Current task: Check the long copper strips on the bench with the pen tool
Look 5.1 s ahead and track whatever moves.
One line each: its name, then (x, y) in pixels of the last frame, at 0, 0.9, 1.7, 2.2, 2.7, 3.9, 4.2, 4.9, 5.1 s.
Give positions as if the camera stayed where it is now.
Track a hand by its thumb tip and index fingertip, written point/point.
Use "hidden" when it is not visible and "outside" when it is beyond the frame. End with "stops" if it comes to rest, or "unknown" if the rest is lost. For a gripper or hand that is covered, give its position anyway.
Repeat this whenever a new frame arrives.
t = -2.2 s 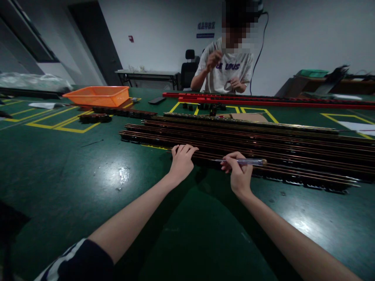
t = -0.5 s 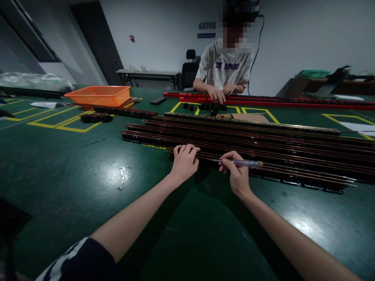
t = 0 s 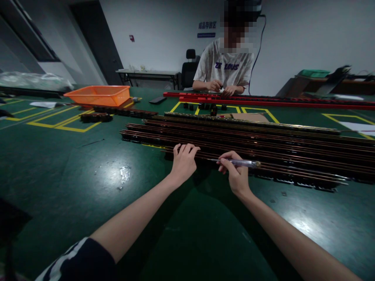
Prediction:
purple pen tool: (240, 162) (248, 163) (248, 162) (246, 162) (245, 161) (245, 161) (245, 162) stops
long copper strip assembly: (247, 167) (242, 166) (242, 166) (237, 165) (236, 165) (236, 165) (236, 165) (233, 164) (230, 164)
left hand: (189, 157)/(199, 150) (192, 158)/(201, 151) (200, 158)/(201, 151) (196, 157)/(202, 151) (195, 157)/(201, 150) (195, 157)/(202, 151) (195, 157)/(201, 151) (192, 158)/(202, 150) (190, 157)/(201, 150)

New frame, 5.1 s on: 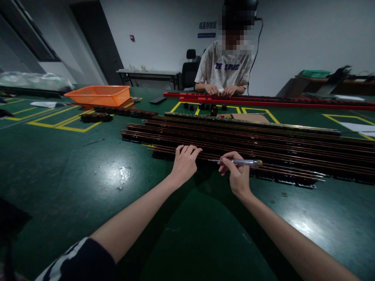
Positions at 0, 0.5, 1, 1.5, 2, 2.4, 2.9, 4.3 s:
purple pen tool: (242, 162) (253, 164) (250, 162) (250, 162) (244, 163) (248, 162) (243, 162) (243, 162)
long copper strip assembly: (230, 165) (226, 164) (226, 165) (226, 165) (221, 163) (219, 162) stops
left hand: (190, 158)/(202, 150) (187, 158)/(200, 151) (196, 159)/(202, 151) (201, 159)/(202, 152) (198, 158)/(201, 151) (195, 158)/(202, 151) stops
right hand: (222, 157)/(221, 160) (231, 158)/(230, 162) (230, 157)/(229, 161) (229, 157)/(228, 161) (224, 157)/(224, 161) (228, 157)/(228, 160) (223, 157)/(223, 160) (223, 157)/(223, 160)

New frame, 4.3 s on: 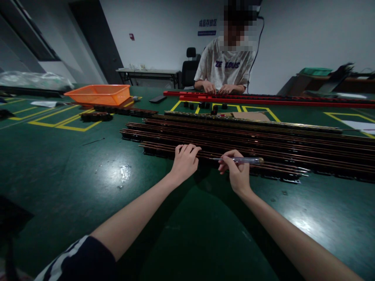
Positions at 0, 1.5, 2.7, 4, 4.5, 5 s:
purple pen tool: (243, 160) (250, 161) (249, 160) (247, 160) (253, 160) (252, 160)
long copper strip assembly: (217, 161) (207, 159) stops
left hand: (194, 156)/(201, 150) (186, 156)/(199, 150) (200, 159)/(201, 150) stops
right hand: (223, 156)/(223, 158) (229, 156)/(228, 160) (228, 155)/(227, 159) (227, 155)/(226, 160) (231, 156)/(231, 159) (230, 155)/(230, 159)

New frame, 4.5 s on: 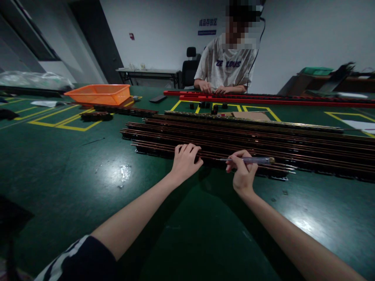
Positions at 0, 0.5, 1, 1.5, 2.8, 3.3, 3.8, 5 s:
long copper strip assembly: (207, 158) (207, 158) (207, 158) (206, 158) (193, 156) stops
left hand: (199, 157)/(201, 150) (199, 156)/(200, 149) (199, 157)/(200, 149) (199, 157)/(200, 150) (188, 155)/(199, 149) (187, 156)/(200, 150) (198, 158)/(201, 149) (199, 158)/(200, 149)

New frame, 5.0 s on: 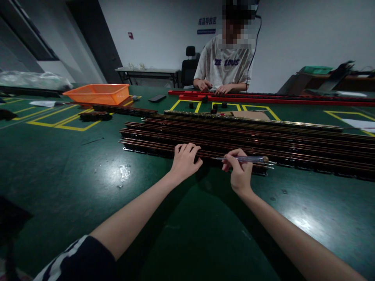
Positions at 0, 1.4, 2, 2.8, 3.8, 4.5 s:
long copper strip assembly: (192, 155) (190, 155) (184, 154) (180, 153) stops
left hand: (199, 157)/(200, 149) (197, 157)/(200, 149) (192, 156)/(201, 149) (189, 156)/(200, 149) (186, 157)/(198, 150) (200, 158)/(200, 150)

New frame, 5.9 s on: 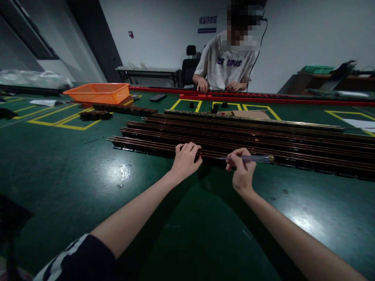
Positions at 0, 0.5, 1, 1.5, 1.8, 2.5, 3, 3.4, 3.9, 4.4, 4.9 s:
purple pen tool: (253, 158) (251, 158) (247, 159) (241, 159) (245, 158) (252, 159) (250, 159) (251, 159) (250, 159) (247, 159) (243, 160)
long copper strip assembly: (178, 151) (176, 152) (176, 152) (172, 151) (169, 150) (166, 150) (166, 149) (167, 149) (167, 149) (164, 149) (162, 149)
left hand: (199, 156)/(201, 150) (198, 156)/(201, 150) (195, 155)/(201, 149) (192, 155)/(200, 149) (189, 155)/(200, 148) (186, 157)/(199, 149) (187, 156)/(200, 148) (196, 157)/(202, 149) (201, 157)/(201, 149) (199, 156)/(201, 148) (196, 155)/(200, 149)
right hand: (231, 153)/(231, 158) (230, 153)/(231, 158) (225, 154)/(225, 157) (221, 154)/(222, 157) (225, 154)/(225, 158) (230, 154)/(230, 158) (229, 153)/(229, 158) (229, 153)/(229, 158) (229, 153)/(230, 158) (226, 153)/(226, 158) (223, 154)/(223, 157)

